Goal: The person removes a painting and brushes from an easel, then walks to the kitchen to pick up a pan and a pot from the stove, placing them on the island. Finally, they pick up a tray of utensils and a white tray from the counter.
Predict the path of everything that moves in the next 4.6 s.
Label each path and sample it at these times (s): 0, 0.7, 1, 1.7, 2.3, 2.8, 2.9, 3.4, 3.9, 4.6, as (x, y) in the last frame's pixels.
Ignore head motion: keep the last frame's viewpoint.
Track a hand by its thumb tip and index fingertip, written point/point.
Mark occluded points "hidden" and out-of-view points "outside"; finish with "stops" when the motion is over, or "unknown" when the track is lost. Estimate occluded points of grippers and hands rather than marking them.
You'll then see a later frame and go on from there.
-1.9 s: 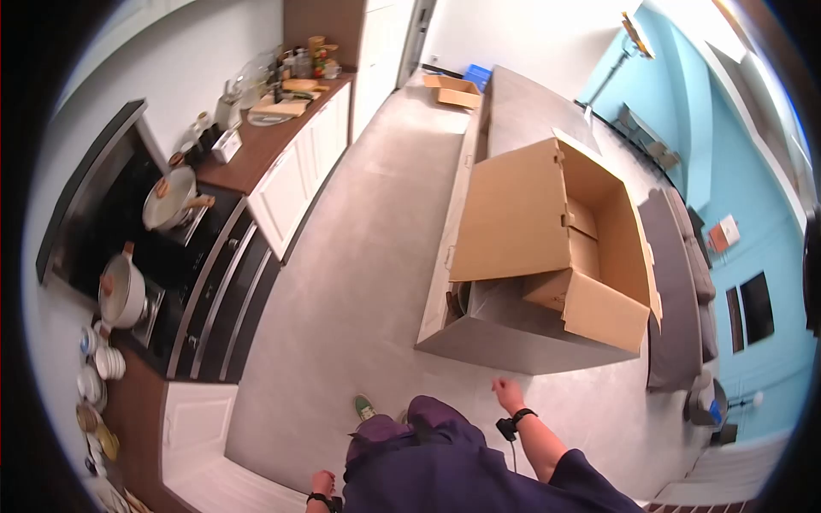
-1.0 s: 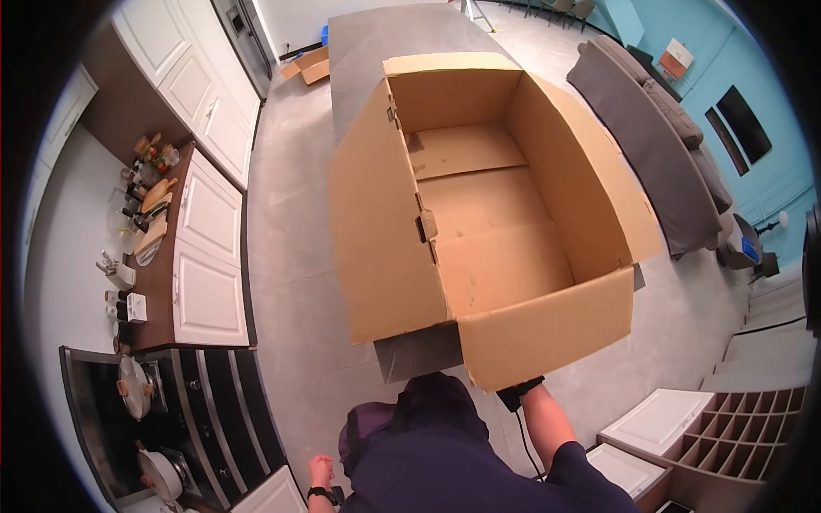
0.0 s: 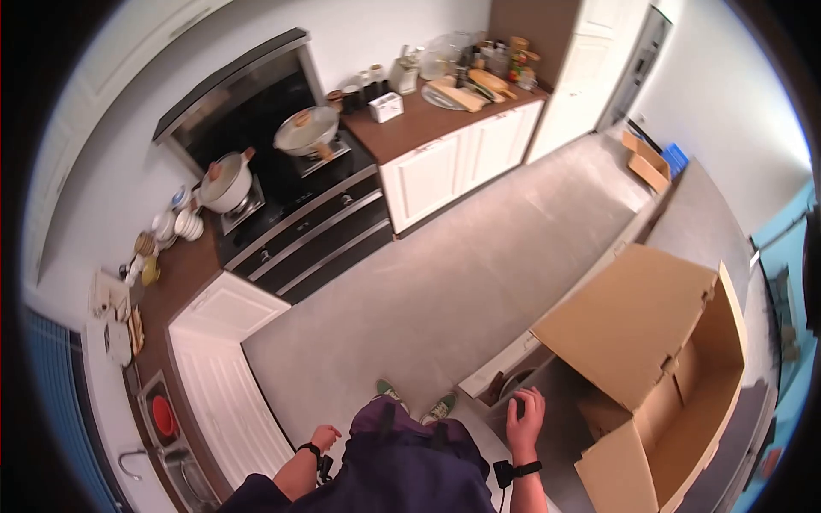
left hand: (334, 438)/(341, 436) (293, 421)/(298, 416) (301, 427)/(307, 424) (337, 288)/(345, 287) (409, 228)/(414, 233) (470, 200)/(468, 203) (494, 181)/(494, 185) (541, 157)/(542, 161) (545, 149)/(546, 152) (599, 116)/(601, 118)
right hand: (516, 402)/(521, 396) (437, 382)/(441, 387) (443, 368)/(446, 383) (497, 348)/(493, 356) (515, 355)/(503, 360) (549, 267)/(541, 266) (538, 303)/(531, 302) (571, 264)/(561, 270) (642, 193)/(641, 195) (646, 188)/(644, 192)

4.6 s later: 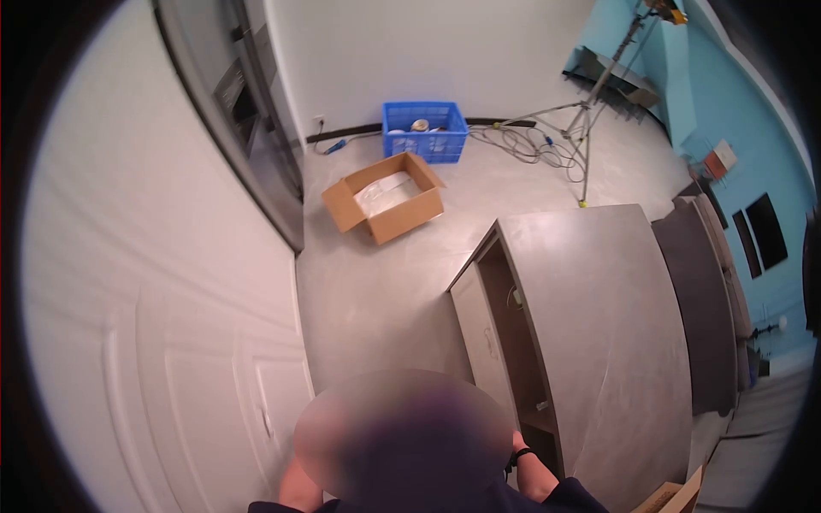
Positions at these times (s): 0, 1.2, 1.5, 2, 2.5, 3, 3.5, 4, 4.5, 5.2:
left hand: (328, 419)/(333, 415) (348, 220)/(350, 224) (380, 145)/(384, 147) (471, 139)/(474, 143) (535, 144)/(534, 146) (609, 144)/(609, 147) (617, 154)/(618, 156) (630, 154)/(630, 156) (642, 141)/(643, 144) (646, 139)/(644, 140)
right hand: (497, 432)/(497, 434) (512, 198)/(513, 199) (536, 191)/(537, 193) (588, 173)/(588, 175) (604, 202)/(602, 204) (600, 213)/(597, 212) (665, 219)/(664, 220) (672, 201)/(671, 202) (673, 185)/(672, 186) (679, 163)/(678, 164)

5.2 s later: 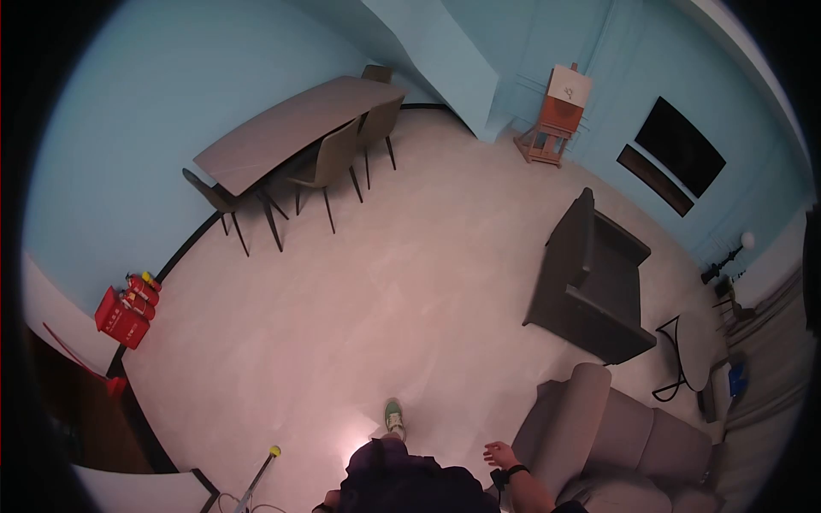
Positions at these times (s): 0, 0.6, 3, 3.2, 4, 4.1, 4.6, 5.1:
left hand: (343, 494)/(343, 496) (364, 284)/(370, 287) (510, 138)/(508, 140) (529, 120)/(529, 122) (544, 131)/(544, 133) (546, 131)/(546, 133) (552, 81)/(547, 80) (558, 64)/(555, 64)
right hand: (488, 447)/(485, 447) (480, 398)/(476, 400) (564, 171)/(562, 173) (566, 165)/(564, 167) (599, 145)/(598, 145) (598, 138)/(597, 139) (594, 102)/(593, 103) (589, 87)/(590, 87)

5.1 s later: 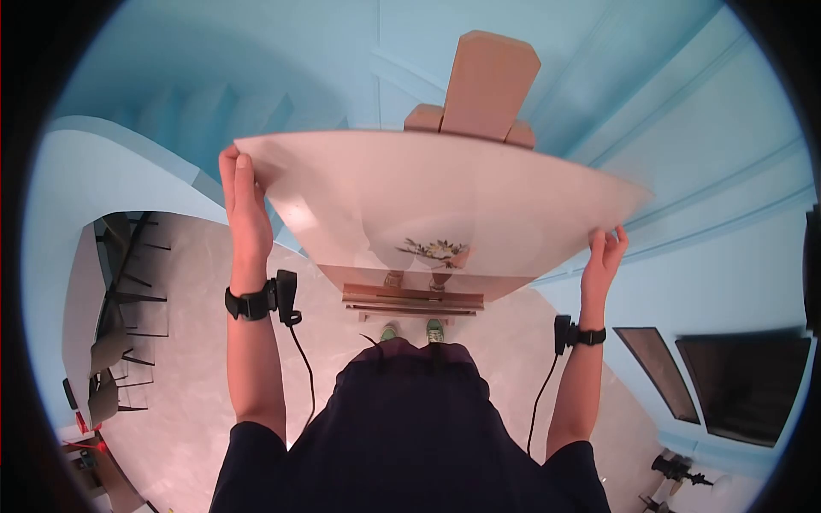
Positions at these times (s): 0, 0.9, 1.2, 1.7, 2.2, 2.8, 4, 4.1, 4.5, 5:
white and orange floral painting: (421, 224) (432, 337) (432, 348) (431, 349) (432, 344) (417, 342) (597, 419) (588, 426) (579, 445) (590, 423)
left hand: (245, 157)/(254, 141) (225, 299)/(237, 303) (237, 319)/(237, 305) (238, 319)/(237, 302) (245, 309)/(242, 291) (257, 290)/(265, 293) (379, 296)/(377, 295) (377, 295)/(377, 292) (384, 291)/(386, 286) (384, 289)/(386, 284)
right hand: (603, 234)/(616, 224) (652, 323)/(609, 308) (650, 336)/(608, 319) (640, 327)/(609, 311) (646, 324)/(607, 306) (637, 327)/(620, 323) (695, 499)/(683, 499) (690, 505)/outside outside outside

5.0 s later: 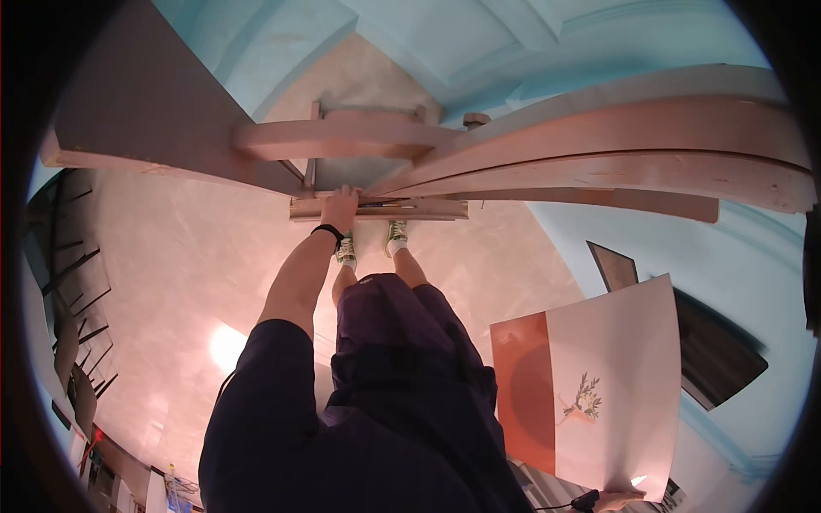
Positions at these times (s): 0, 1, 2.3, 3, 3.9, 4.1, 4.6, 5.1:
white and orange floral painting: (590, 391) (594, 379) (437, 315) (447, 249) (458, 219) (463, 183) (471, 180) (441, 160)
bunch of paintbrushes: (382, 204) (377, 206) (52, 317) hidden hidden hidden (44, 221) (98, 168)
left hand: (350, 203)/(352, 195) (348, 217)/(349, 211) (159, 430)/(153, 414) (111, 472)/(123, 458) (115, 420)/(115, 386) (108, 380)/(94, 320) (172, 435)/(78, 330) (174, 280)/(168, 241)
right hand: (658, 501)/(643, 490) (663, 501)/(657, 478) (719, 436)/(723, 403) (742, 365)/(747, 315) (721, 309)/(714, 266) (711, 276)/(702, 242) (688, 264)/(698, 250) (631, 253)/(639, 237)

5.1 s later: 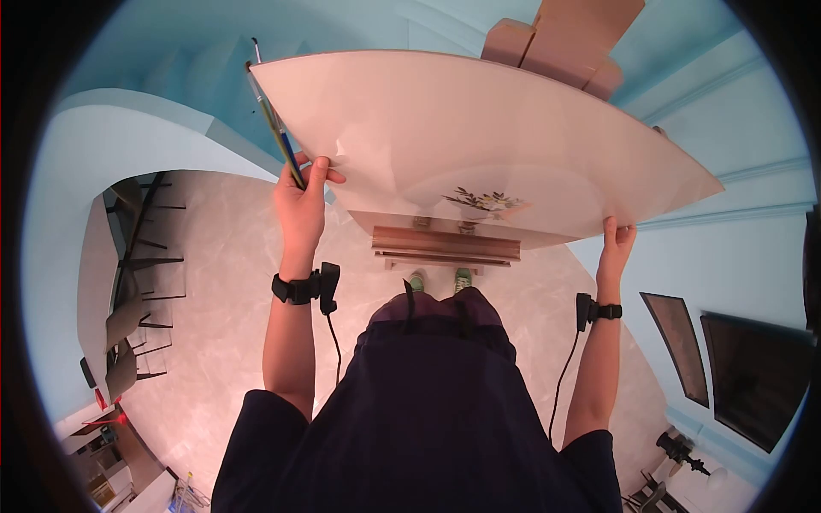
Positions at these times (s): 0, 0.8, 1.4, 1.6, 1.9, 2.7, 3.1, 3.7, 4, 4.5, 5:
bunch of paintbrushes: (278, 128) (293, 123) (418, 246) (438, 258) (460, 252) (450, 252) stops
thin dark paintbrush: hidden hidden hidden hidden hidden hidden (422, 281) (422, 281) (425, 280) (430, 300) (445, 294)
left hand: (324, 160)/(320, 156) (329, 152)/(322, 147) (387, 261)/(384, 255) (412, 262)/(414, 254) (434, 250)/(436, 245) (434, 275)/(438, 255) (439, 301)/(439, 296) (439, 301)/(440, 294) (436, 300)/(438, 293) (450, 304)/(446, 306) (477, 304)/(482, 303)
right hand: (612, 218)/(624, 211) (610, 213)/(623, 204) (568, 317)/(577, 311) (534, 393)/(532, 395) (501, 457)/(499, 459) (501, 446)/(495, 445) (496, 454)/(490, 454) (425, 472)/(420, 472) (427, 463)/(421, 464) (441, 455)/(435, 455) (473, 452)/(467, 450)

